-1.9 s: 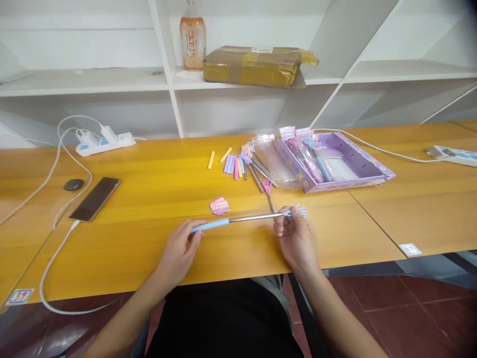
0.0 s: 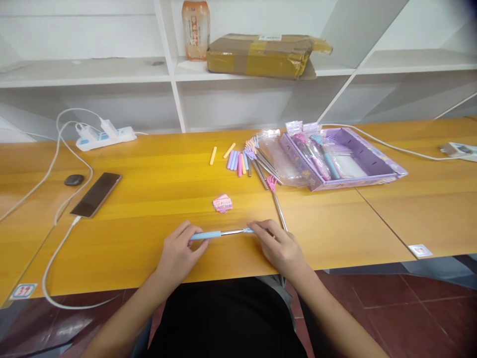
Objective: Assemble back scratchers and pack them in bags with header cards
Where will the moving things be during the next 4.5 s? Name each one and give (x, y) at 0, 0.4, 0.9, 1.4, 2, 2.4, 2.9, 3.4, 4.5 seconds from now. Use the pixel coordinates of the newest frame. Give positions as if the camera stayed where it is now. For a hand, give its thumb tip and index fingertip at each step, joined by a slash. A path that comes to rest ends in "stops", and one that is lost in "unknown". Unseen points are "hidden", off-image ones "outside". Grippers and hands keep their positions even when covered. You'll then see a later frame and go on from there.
blue telescopic back scratcher: (226, 233) (223, 235) (225, 231) (218, 244) (245, 236) (241, 232) (244, 236) (237, 235) (218, 231)
left hand: (205, 235)/(202, 239) (204, 236)/(202, 240) (204, 237)/(205, 240) (204, 243)/(205, 249) (133, 228)/(132, 241) (126, 232)/(127, 239) (129, 233)/(131, 240) (184, 241)/(185, 245) (191, 235)/(190, 238)
right hand: (267, 233)/(245, 223) (261, 236)/(240, 226) (261, 232)/(243, 225) (254, 241)/(240, 235) (369, 226)/(354, 225) (355, 226)/(350, 219) (356, 234)/(347, 230) (289, 227)/(281, 230) (264, 229)/(266, 240)

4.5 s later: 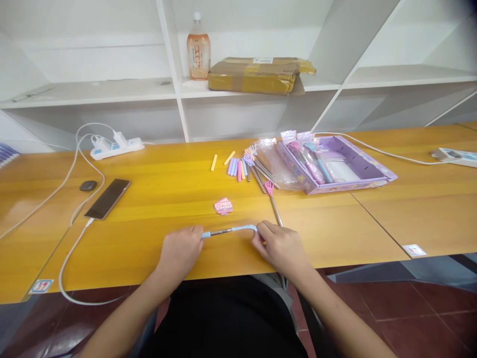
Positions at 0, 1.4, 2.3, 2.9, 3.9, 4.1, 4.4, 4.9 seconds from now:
blue telescopic back scratcher: (219, 232) (246, 233) (239, 231) (220, 245) (258, 236) (252, 232) (247, 232) (246, 231)
left hand: (195, 235)/(194, 239) (143, 236)/(140, 244) (186, 243)/(184, 248) (204, 246)/(201, 250) (146, 237)/(147, 243) (155, 236)/(154, 241) (158, 236)/(157, 240) (162, 235)/(158, 241)
right hand: (261, 228)/(264, 239) (358, 230)/(367, 235) (302, 226)/(305, 234) (251, 243)/(254, 252) (377, 235)/(387, 244) (358, 232)/(367, 240) (346, 231)/(353, 239) (345, 226)/(352, 237)

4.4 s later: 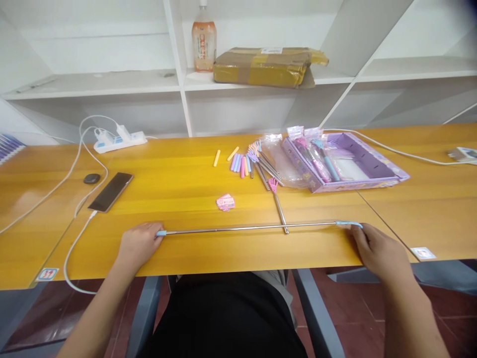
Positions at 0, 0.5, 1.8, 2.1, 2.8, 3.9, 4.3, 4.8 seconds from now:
blue telescopic back scratcher: (249, 228) (248, 228) (223, 237) (223, 237) (228, 223) (223, 230) (227, 235) (264, 208)
clear plastic bag: hidden hidden hidden (277, 155) (234, 228) (212, 239) (215, 241) (193, 224)
left hand: (160, 229)/(159, 233) (164, 228)/(160, 234) (216, 237)/(206, 242) (215, 237)/(206, 242) (224, 247)/(229, 244) (224, 250)/(221, 262) (224, 252)/(218, 263) (207, 234)/(207, 246)
right hand: (352, 231)/(359, 238) (350, 226)/(357, 237) (285, 170)/(294, 166) (287, 173)/(291, 173) (229, 243)/(222, 240) (226, 234)/(221, 234) (229, 235)/(226, 239) (262, 218)/(255, 214)

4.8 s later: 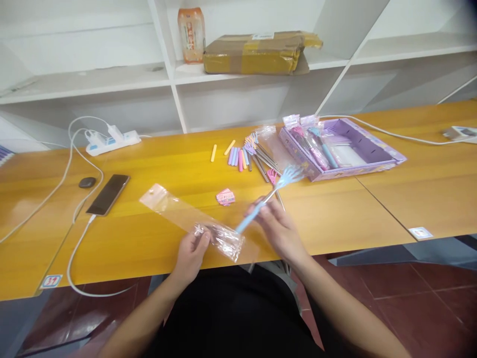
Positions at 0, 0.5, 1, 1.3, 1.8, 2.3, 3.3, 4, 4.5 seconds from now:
blue telescopic back scratcher: (265, 201) (245, 235) (245, 236) (245, 236) (248, 235) (245, 238) (224, 246) (214, 235) (210, 232)
clear plastic bag: (194, 222) (176, 214) (185, 215) (188, 216) (189, 213) (192, 215) (197, 214) stops
left hand: (209, 230)/(210, 242) (177, 217)/(184, 225) (193, 221)/(192, 219) (193, 221)/(195, 219) (196, 220)/(192, 217) (199, 221)/(195, 217) (190, 216)/(194, 213) (209, 228)/(211, 230) (208, 227)/(209, 228)
right hand: (263, 211)/(255, 207) (255, 242)/(245, 235) (254, 242)/(245, 235) (253, 242)/(245, 235) (255, 242)/(246, 234) (253, 245)/(244, 236) (261, 286)/(240, 258) (243, 277)/(240, 261) (239, 269)/(237, 258)

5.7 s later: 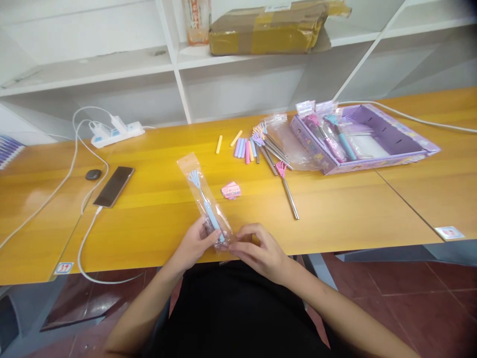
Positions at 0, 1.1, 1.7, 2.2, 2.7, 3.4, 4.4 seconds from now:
blue telescopic back scratcher: (208, 208) (219, 212) (223, 211) (226, 260) (226, 265) stops
clear plastic bag: (207, 206) (214, 203) (219, 202) (224, 253) (227, 265) stops
pink header card: (231, 190) (231, 190) (231, 190) (231, 190) (231, 191) (231, 192) (215, 202)
left hand: (222, 228)/(222, 223) (231, 241)/(231, 234) (230, 237)/(231, 239) (214, 220)/(215, 213) (217, 222)/(206, 218) (219, 225)/(215, 210) (219, 225)/(213, 206)
right hand: (238, 250)/(228, 246) (235, 236)/(237, 223) (235, 233)/(238, 238) (240, 294)/(241, 297) (236, 195)/(239, 189) (234, 192)/(242, 191) (222, 199)/(224, 200)

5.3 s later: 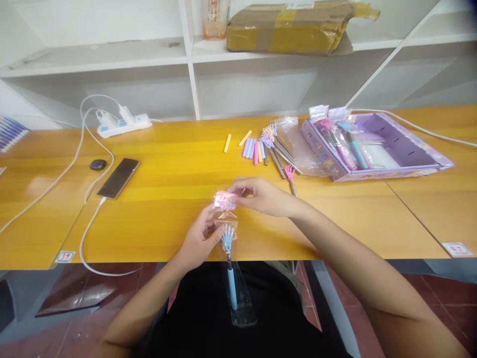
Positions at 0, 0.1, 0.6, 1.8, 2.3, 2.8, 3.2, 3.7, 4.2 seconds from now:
pink header card: (225, 201) (226, 201) (230, 200) (227, 203) (224, 206) (223, 203) (224, 210) (223, 191) (223, 197)
left hand: (225, 226)/(223, 205) (225, 226)/(223, 205) (224, 227)/(218, 201) (222, 226)/(214, 197) (221, 225)/(216, 198) (222, 227)/(212, 196) (223, 227)/(216, 198) stops
right hand: (228, 199)/(225, 200) (229, 200)/(225, 201) (233, 204)/(231, 203) (224, 199)/(232, 202) (218, 197)/(226, 199) (221, 197)/(227, 198) (220, 202)/(228, 199) (224, 189)/(226, 190) (224, 195)/(224, 195)

